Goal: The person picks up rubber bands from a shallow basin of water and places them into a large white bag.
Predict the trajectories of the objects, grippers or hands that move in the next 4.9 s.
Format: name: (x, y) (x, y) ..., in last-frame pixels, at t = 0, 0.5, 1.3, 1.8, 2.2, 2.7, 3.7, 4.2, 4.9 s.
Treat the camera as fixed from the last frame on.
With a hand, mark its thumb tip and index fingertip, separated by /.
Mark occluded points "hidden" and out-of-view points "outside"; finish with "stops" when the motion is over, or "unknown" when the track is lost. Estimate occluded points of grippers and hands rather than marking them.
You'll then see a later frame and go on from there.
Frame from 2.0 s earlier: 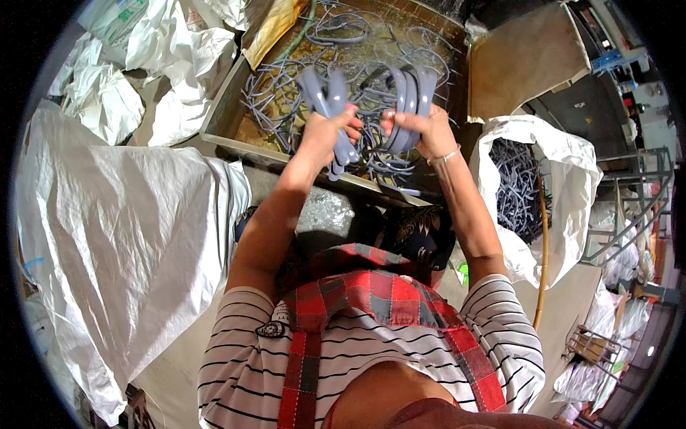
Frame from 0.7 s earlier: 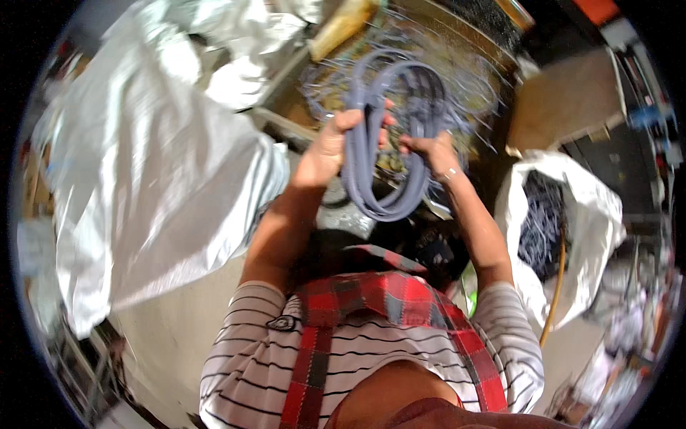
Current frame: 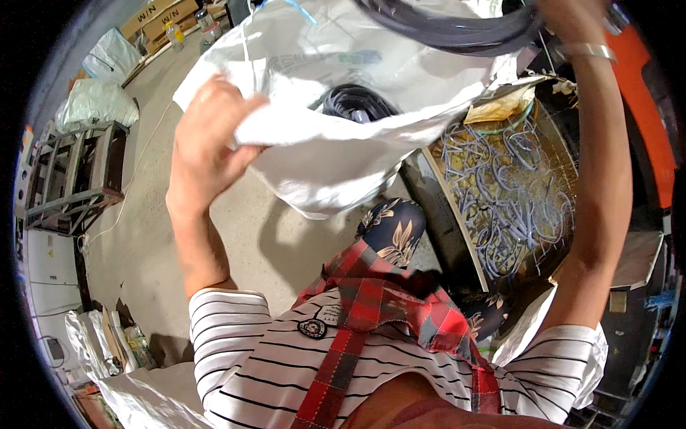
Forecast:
bundle of gray rubber bands: (456, 24) (340, 120) hidden hidden hidden hidden hidden hidden hidden
large white woven bag: (332, 107) (338, 147) (358, 109) (370, 122) stops
bundle of gray rubber bands: hidden hidden hidden hidden (500, 255) (500, 255) (529, 233) (534, 231) (521, 210)
left hand: (263, 128)/(258, 103) (282, 197)/(284, 196) (212, 73)/(205, 57) (541, 255)/(548, 251) (526, 203)/(520, 210) (525, 201)/(520, 203) (534, 202)/(529, 206) (535, 213)/(530, 211) (528, 185)/(526, 187)
right hand: outside (362, 94)/(369, 91) (542, 82)/(532, 75) (542, 236)/(544, 236) (493, 276)/(494, 274) (500, 273)/(505, 276) (560, 240)/(562, 226) (557, 236)/(558, 229) (510, 221)/(498, 222)

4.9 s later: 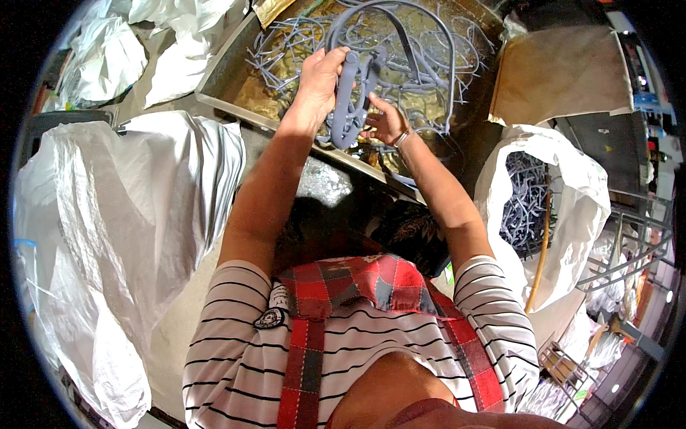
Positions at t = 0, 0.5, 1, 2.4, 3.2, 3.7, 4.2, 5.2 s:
bundle of gray rubber bands: (375, 73) (348, 73) (308, 72) (317, 64) (310, 77) (355, 93) (347, 86) (279, 81)
left hand: (345, 50)/(346, 53) (311, 35)/(314, 41) (286, 51)/(291, 60) (314, 42)/(317, 52) (343, 63)/(342, 67) (382, 89)/(380, 89) (338, 53)/(340, 58) (262, 49)/(268, 48)
right hand: (373, 93)/(366, 98) (361, 99)/(356, 105) (349, 97)/(356, 86) (450, 102)/(459, 101) (422, 139)/(431, 140) (385, 120)/(386, 98) (405, 132)/(411, 109) (350, 112)/(358, 116)

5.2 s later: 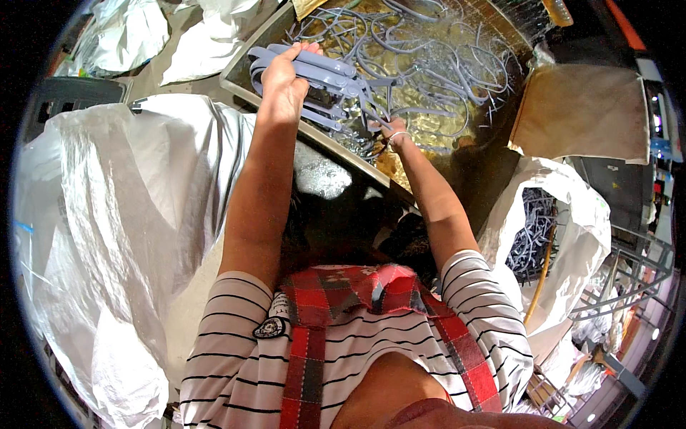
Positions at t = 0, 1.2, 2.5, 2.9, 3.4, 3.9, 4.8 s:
bundle of gray rubber bands: (309, 80) (343, 68) (389, 100) (395, 106) (328, 48) (400, 74) (353, 64)
left hand: (297, 44)/(303, 44) (365, 60)/(354, 56) (409, 86)/(402, 91) (400, 84)/(400, 89) (345, 37)/(344, 39) (400, 88)/(394, 76) (331, 35)/(335, 41)
right hand: (372, 120)/(379, 124) (435, 40)/(445, 25) (406, 121)/(412, 104) (396, 136)/(408, 102) (504, 149)/(494, 162) (434, 83)/(449, 75) (425, 137)/(421, 126)

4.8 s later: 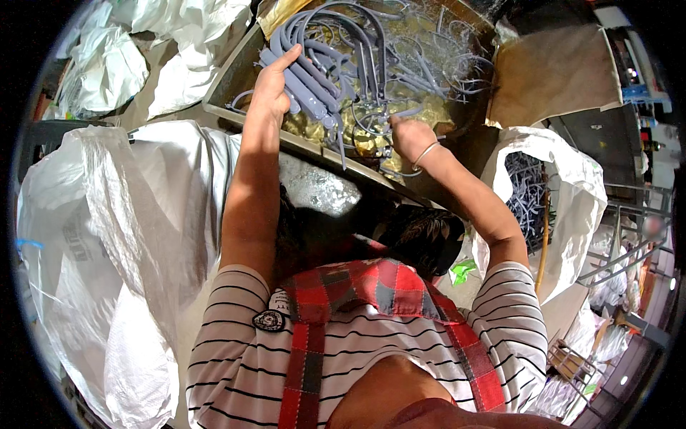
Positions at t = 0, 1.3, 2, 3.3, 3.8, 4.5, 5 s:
bundle of gray rubber bands: (322, 70) (298, 48) (356, 67) (323, 72) (371, 97) (372, 117) (383, 212)
small bunch of dark rubber scraps: hidden hidden (355, 49) (552, 198) hidden hidden hidden
left hand: (298, 46)/(303, 51) (291, 44)/(287, 43) (330, 54)/(335, 63) (296, 50)/(306, 49) (377, 105)/(376, 96) (318, 68)/(334, 98) (381, 208)/(416, 190)
right hand: (401, 127)/(395, 117) (372, 136)/(368, 127) (361, 68)/(358, 68) (546, 175)/(552, 173) (434, 140)/(440, 121) (439, 100)/(434, 106) (393, 229)/(389, 224)

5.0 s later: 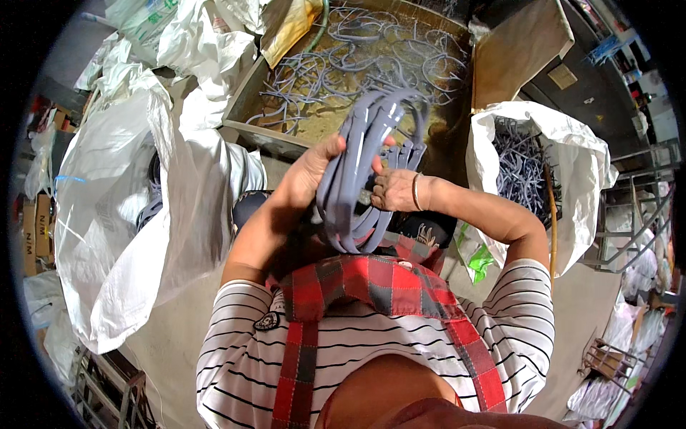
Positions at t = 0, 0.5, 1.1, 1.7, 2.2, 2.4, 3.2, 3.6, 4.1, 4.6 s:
large white woven bag: (145, 209) (145, 209) (145, 209) (165, 243) (128, 225) (130, 213) (158, 205) (170, 170) stops
bundle of gray rubber bands: (364, 172) (421, 191) (53, 221) (174, 219) (181, 174) (161, 167) hidden hidden hidden hidden
bundle of gray rubber bands: hidden hidden hidden hidden hidden hidden (389, 103) (389, 103) (389, 103) (379, 88)
left hand: (339, 135)/(383, 141) (422, 259)/(444, 229) unknown
right hand: (386, 200)/(381, 195) (411, 199)/(401, 187) (194, 41)/outside (156, 136)/(163, 151) (119, 126)/(121, 136) (118, 133)/(124, 134) (203, 92)/(202, 91) (401, 114)/(402, 113) (355, 157)/(363, 148) (388, 89)/(405, 93)

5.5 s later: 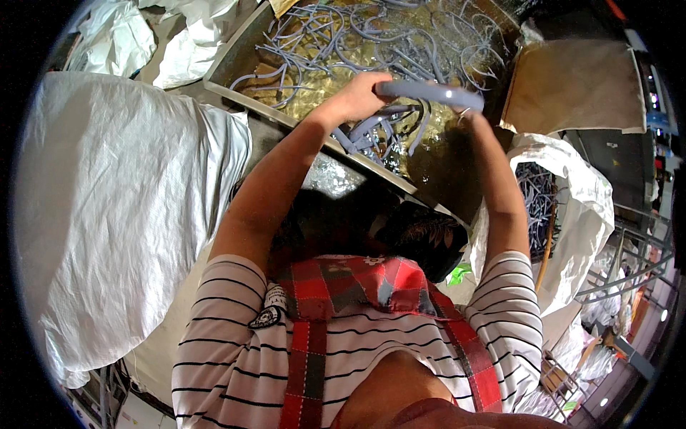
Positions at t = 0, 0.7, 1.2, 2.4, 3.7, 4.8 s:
bundle of gray rubber bands: (413, 105) (364, 106) (389, 76) (425, 81) (374, 61) (355, 45)
left hand: (392, 99)/(392, 94) (306, 47)/(317, 65) (357, 48)/(359, 61) (342, 30)/(338, 25) (388, 66)/(385, 63) (357, 55)/(349, 36)
right hand: (429, 86)/(438, 86) (437, 106)/(446, 114) (443, 99)/(463, 103) (441, 100)/(455, 101) (411, 69)/(416, 53) (419, 51)/(437, 65)

